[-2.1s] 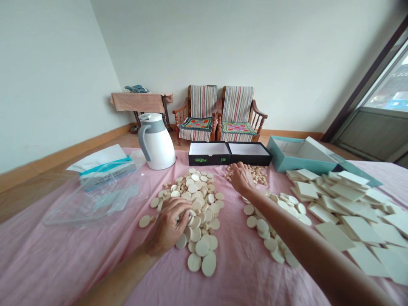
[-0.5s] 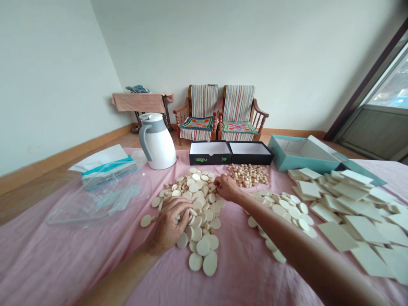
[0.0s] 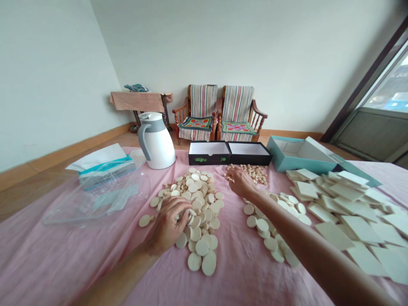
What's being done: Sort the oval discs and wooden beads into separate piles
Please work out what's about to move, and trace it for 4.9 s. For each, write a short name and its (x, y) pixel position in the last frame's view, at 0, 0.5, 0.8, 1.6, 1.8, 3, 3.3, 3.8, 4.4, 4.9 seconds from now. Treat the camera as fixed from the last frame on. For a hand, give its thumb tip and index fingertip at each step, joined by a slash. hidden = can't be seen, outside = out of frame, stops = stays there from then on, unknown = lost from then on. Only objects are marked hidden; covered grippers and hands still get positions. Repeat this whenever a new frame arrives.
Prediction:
pale oval wooden disc: (219, 196) (219, 196) (219, 196) (287, 205) hidden hidden hidden hidden hidden hidden
pale oval wooden disc: hidden (221, 204) (221, 204) (221, 204) (221, 204) (217, 210) (232, 207) (250, 207) hidden hidden
pale oval wooden disc: hidden hidden hidden hidden hidden hidden (216, 212) (216, 212) (236, 201) (268, 210)
right hand: (233, 181)/(228, 179) (240, 197)/(233, 194) (245, 202)/(236, 197) (273, 204)/(266, 194) (237, 209)/(228, 200) (220, 215)/(214, 206) (236, 212)/(231, 208) (249, 206)/(242, 199) (237, 204)/(232, 198) (264, 210)/(257, 202)

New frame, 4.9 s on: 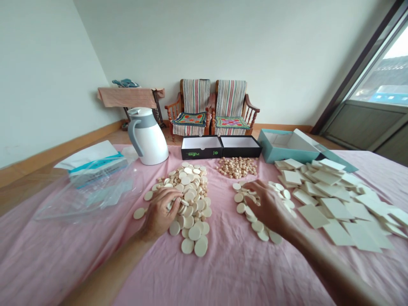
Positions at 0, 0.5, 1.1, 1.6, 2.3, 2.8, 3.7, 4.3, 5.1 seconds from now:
pale oval wooden disc: (207, 212) (206, 212) (259, 201) hidden hidden hidden hidden hidden hidden
pale oval wooden disc: hidden hidden hidden hidden hidden (218, 200) (236, 210) stops
small wooden bead: hidden hidden hidden hidden hidden hidden (220, 203) (220, 202) (225, 181)
left hand: (178, 198)/(183, 197) (177, 198)/(183, 197) (186, 204)/(189, 202) (191, 214)/(193, 209) (195, 212)/(195, 207) (221, 202)/(218, 207) (201, 199)/(207, 192) (220, 204)/(221, 206) (220, 185)/(221, 190)
right hand: (250, 196)/(244, 190) (209, 210)/(204, 207) (252, 200)/(249, 190) (235, 222)/(235, 230) (254, 203)/(249, 206) (267, 193)/(261, 194) (265, 193)/(261, 195) (265, 194)/(260, 196) (263, 195)/(258, 198)

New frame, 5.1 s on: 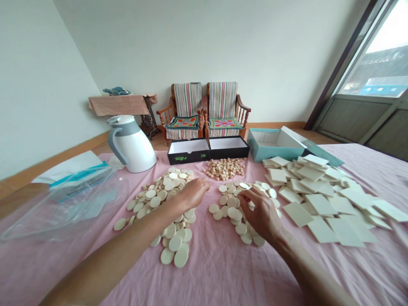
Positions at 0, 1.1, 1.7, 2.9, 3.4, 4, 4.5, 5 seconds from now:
left hand: (205, 189)/(206, 195) (168, 195)/(174, 193) (156, 205)/(164, 200) stops
right hand: (244, 198)/(240, 201) (237, 204)/(232, 205) (196, 216)/(190, 207) (237, 191)/(233, 185) (192, 219)/(190, 213) (237, 196)/(235, 190) (204, 222)/(196, 216) (195, 220)/(190, 214)

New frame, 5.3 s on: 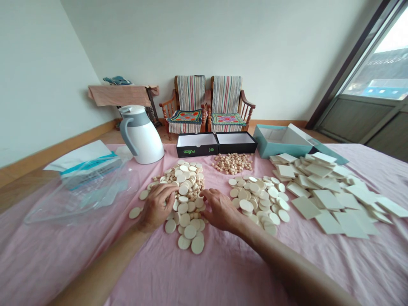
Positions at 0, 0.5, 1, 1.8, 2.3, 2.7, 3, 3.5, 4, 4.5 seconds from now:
pale oval wooden disc: (200, 202) (199, 206) (202, 209) (202, 204) (202, 204) (200, 205) (202, 205) (248, 177) hidden hidden
pale oval wooden disc: hidden hidden hidden (202, 193) (202, 193) (202, 193) (202, 193) (202, 193) (201, 195) (233, 189)
right hand: (205, 211)/(202, 199) (206, 210)/(201, 203) (205, 215)/(196, 207) (223, 196)/(220, 197) (209, 206)/(202, 203) (203, 211)/(202, 205) (203, 209)/(203, 205) (248, 181)/(247, 177) (201, 197)/(203, 190) (233, 193)/(233, 188)

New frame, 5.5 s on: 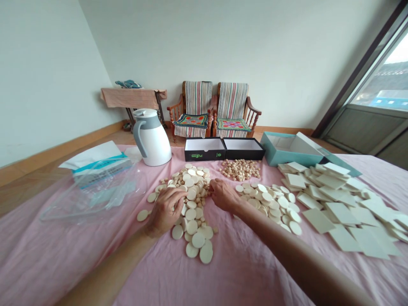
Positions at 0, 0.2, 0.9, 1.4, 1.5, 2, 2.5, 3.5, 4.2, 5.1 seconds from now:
small wooden bead: hidden hidden (209, 188) (232, 164) hidden hidden hidden hidden hidden hidden
right hand: (216, 194)/(212, 192) (231, 178)/(225, 175) (215, 189)/(210, 187) (234, 170)/(231, 167) (227, 175)/(223, 170) (217, 182)/(213, 177) (228, 170)/(227, 170) (227, 170)/(223, 169) (212, 196)/(209, 191) (209, 200)/(207, 198)

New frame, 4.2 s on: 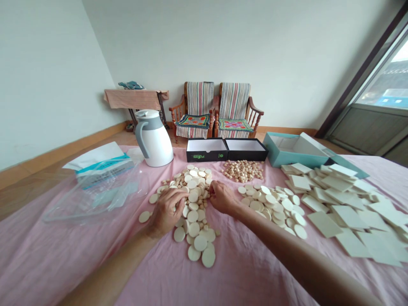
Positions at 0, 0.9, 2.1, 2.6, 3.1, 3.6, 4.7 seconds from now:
small wooden bead: (218, 233) (218, 233) (220, 227) (230, 178) hidden hidden hidden
small wooden bead: hidden hidden hidden hidden (206, 204) (219, 191) hidden
right hand: (214, 197)/(211, 193) (212, 202)/(209, 199) (227, 227)/(220, 228) (236, 181)/(229, 178) (211, 205)/(209, 204) (224, 195)/(217, 192) (226, 189)/(221, 188)

